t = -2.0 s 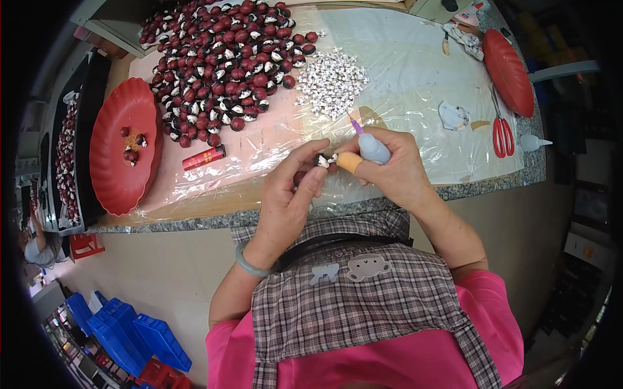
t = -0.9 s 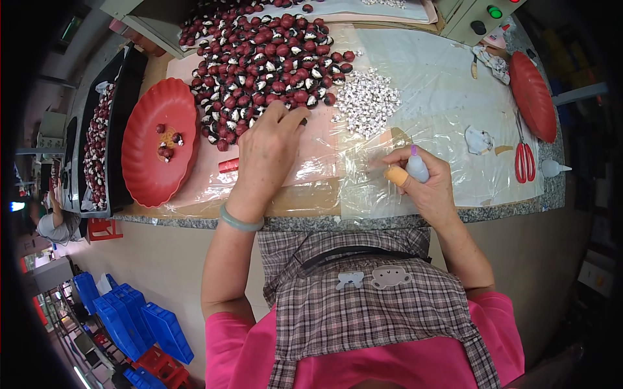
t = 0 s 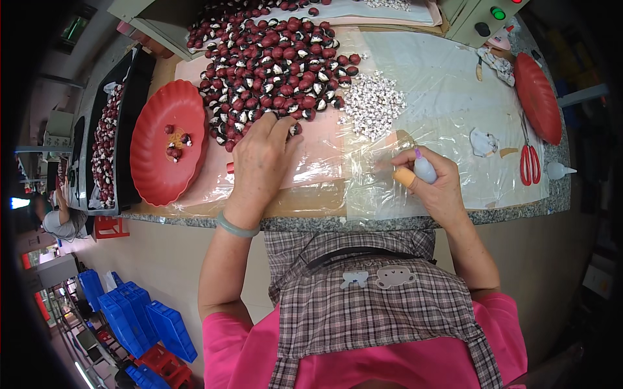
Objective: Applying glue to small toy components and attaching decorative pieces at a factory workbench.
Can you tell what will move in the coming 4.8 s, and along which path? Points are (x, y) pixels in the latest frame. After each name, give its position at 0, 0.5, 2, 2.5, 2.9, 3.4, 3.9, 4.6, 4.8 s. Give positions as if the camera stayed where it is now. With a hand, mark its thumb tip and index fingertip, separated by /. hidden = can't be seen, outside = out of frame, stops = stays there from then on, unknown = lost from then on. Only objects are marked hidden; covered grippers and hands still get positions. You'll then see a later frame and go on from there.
glue bottle with purple nozzle: (424, 168) (418, 165) (433, 163) (427, 167) (424, 168) (425, 173) (424, 134) (411, 124) (415, 123)
maroon, black and white toy body: (294, 129) (312, 149) (347, 176) (351, 175) (354, 176) (357, 177) (338, 174) stops
left hand: (293, 136)/(291, 124) (319, 157)/(309, 148) (348, 183)/(353, 162) (348, 179)/(357, 159) (350, 179)/(358, 164) (352, 181)/(360, 166) (336, 176)/(341, 158) (336, 178)/(344, 162) (338, 179)/(347, 162)
right hand: (397, 174)/(395, 163) (406, 174)/(407, 149) (440, 163)/(437, 127) (429, 169)/(430, 130) (425, 171)/(428, 132) (416, 180)/(428, 144) (407, 139)/(410, 124) (402, 133)/(399, 120) (405, 134)/(398, 120)

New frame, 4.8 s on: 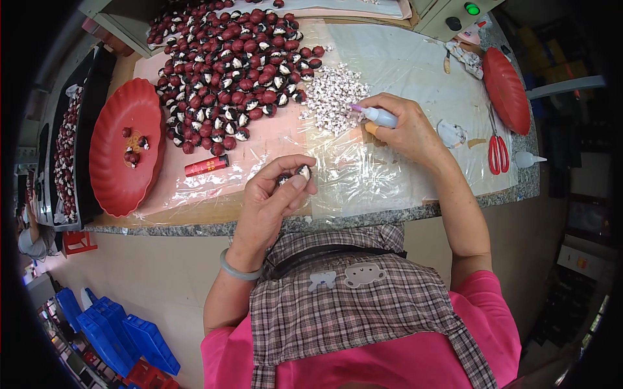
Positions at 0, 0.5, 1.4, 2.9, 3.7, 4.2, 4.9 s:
glue bottle with purple nozzle: (381, 117) (376, 113) (374, 158) (389, 119) (375, 143) (365, 144) (393, 116)
maroon, black and white toy body: (304, 172) (304, 171) (321, 171) hidden hidden hidden hidden
left hand: (301, 178)/(310, 160) (303, 176)/(312, 161) (319, 175)/(327, 157) (199, 31)/(193, 9) outside outside outside
right hand: (370, 128)/(363, 114) (370, 113)/(364, 102) (349, 172)/(344, 165) (360, 124)/(357, 114) (356, 146)/(355, 123) (357, 150)/(350, 127) (366, 121)/(367, 101)

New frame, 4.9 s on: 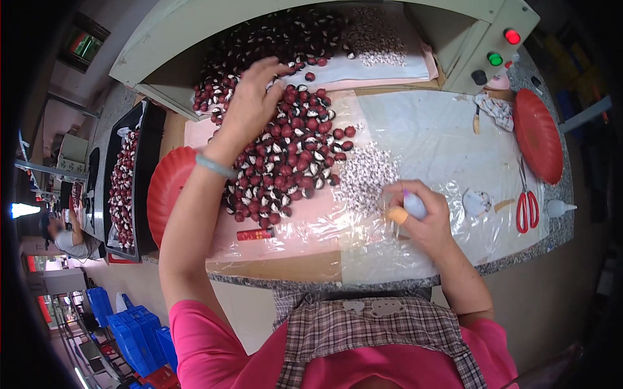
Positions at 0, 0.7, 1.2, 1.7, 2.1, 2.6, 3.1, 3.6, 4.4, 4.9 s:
glue bottle with purple nozzle: (414, 204) (423, 200) (411, 232) (414, 253) (409, 256) (406, 253) (424, 240) (399, 215) (404, 232) (399, 248)
maroon, black and white toy body: hidden hidden (340, 237) (348, 250) (350, 250) (353, 250) (343, 247) (337, 244) (353, 249) (359, 254)
left hand: (282, 82)/(284, 69) (350, 136)/(360, 121) (332, 242)/(341, 227) (344, 254)/(346, 239) (346, 255)/(348, 240) (348, 255)/(351, 240) (339, 252)/(343, 235) (333, 250)/(339, 232) (350, 255)/(355, 237) (358, 262)/(360, 242)
right hand: (389, 210)/(392, 190) (402, 204)/(405, 186) (414, 240)/(406, 215) (409, 256)/(419, 224) (404, 260)/(413, 226) (400, 256)/(407, 225) (422, 242)/(428, 222) (386, 218)/(396, 208) (380, 238)/(379, 237) (373, 253)/(373, 250)

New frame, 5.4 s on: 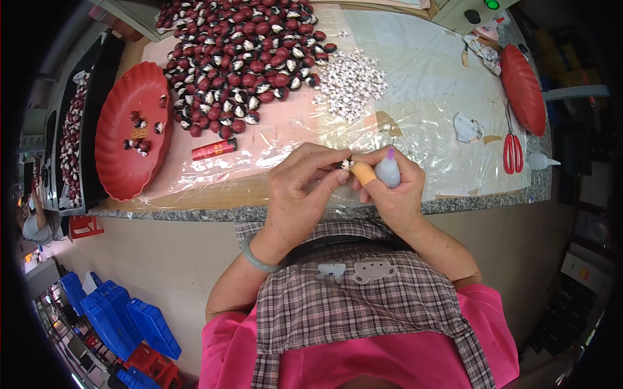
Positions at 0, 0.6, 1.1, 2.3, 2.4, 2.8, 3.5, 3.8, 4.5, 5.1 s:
glue bottle with purple nozzle: (387, 170) (410, 152) (392, 220) (405, 150) (406, 149) (407, 149) (402, 161) (398, 163) (403, 123) (367, 111)
red lighter: (214, 149) (220, 150) (429, 83) (447, 83) stops
maroon, black and white toy body: hidden hidden hidden (320, 154) (321, 157) (322, 164) (328, 167) (329, 167) (294, 163) (300, 163)
left hand: (344, 174)/(347, 152) (216, 161)/(209, 153) (425, 88)/(414, 74) (310, 153)/(322, 135) (311, 155)/(323, 138) (317, 169)/(325, 149) (323, 172)/(332, 153) (324, 172)/(335, 154) (289, 170)/(296, 146) (298, 170)/(304, 147)
right hand: (357, 168)/(357, 163) (381, 152)/(378, 139) (357, 234)/(356, 215) (403, 154)/(396, 132) (403, 153)/(399, 130) (400, 153)/(407, 115) (399, 167)/(405, 115) (391, 170)/(402, 120) (378, 130)/(383, 117) (363, 117)/(368, 102)

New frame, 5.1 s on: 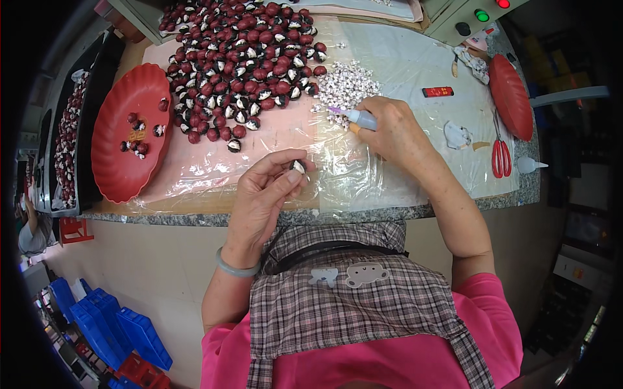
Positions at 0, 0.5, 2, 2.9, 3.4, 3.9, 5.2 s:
glue bottle with purple nozzle: (361, 119) (386, 139) (391, 157) (384, 157) (400, 151) (397, 163) (379, 134)
maroon, black and white toy body: (298, 167) (325, 167) (272, 167) (244, 160) (291, 168) (296, 171) (269, 170)
maroon, black and white toy body: (234, 145) (234, 145) (234, 145) (259, 162) (315, 169) (317, 169) (288, 167)
left hand: (297, 174)/(302, 152) (325, 175)/(330, 152) (267, 164)/(275, 154) (268, 168)/(265, 146) (304, 170)/(313, 154) (313, 174)/(319, 155) (283, 173)/(288, 154)
right hand: (358, 124)/(363, 110) (362, 149)/(358, 150) (362, 160)/(358, 148) (373, 165)/(376, 143) (397, 155)/(396, 133) (395, 168)/(401, 125) (366, 141)/(369, 126)

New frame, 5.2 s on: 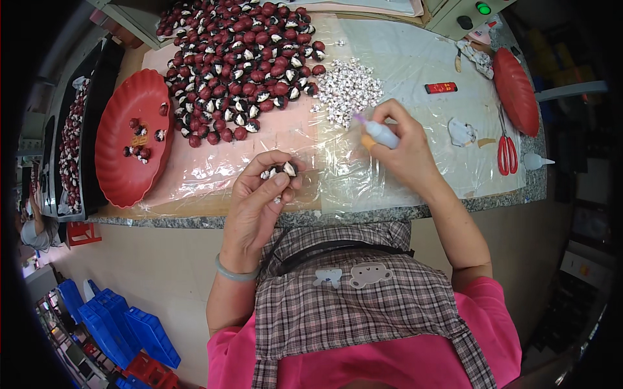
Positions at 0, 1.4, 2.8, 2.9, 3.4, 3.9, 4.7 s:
glue bottle with purple nozzle: (381, 133) (376, 152) (361, 168) (359, 166) (383, 150) (388, 156) (399, 154)
maroon, black and white toy body: (270, 173) (294, 184) hidden hidden hidden hidden hidden
maroon, black and white toy body: (289, 169) (319, 174) (323, 180) (320, 181) hidden hidden hidden
small white decorative piece: hidden (342, 166) (328, 179) (326, 180) hidden hidden hidden
left hand: (284, 175)/(288, 156) (315, 178)/(325, 161) (318, 188)/(324, 170) (317, 188)/(322, 171) (129, 138)/(130, 124) (254, 139)/(260, 120) (305, 174)/(313, 155)
right hand: (367, 140)/(370, 125) (350, 167)/(342, 160) (334, 180)/(335, 171) (331, 179)/(333, 168) (358, 161)/(352, 145) (362, 167)/(357, 150) (385, 165)/(394, 129)

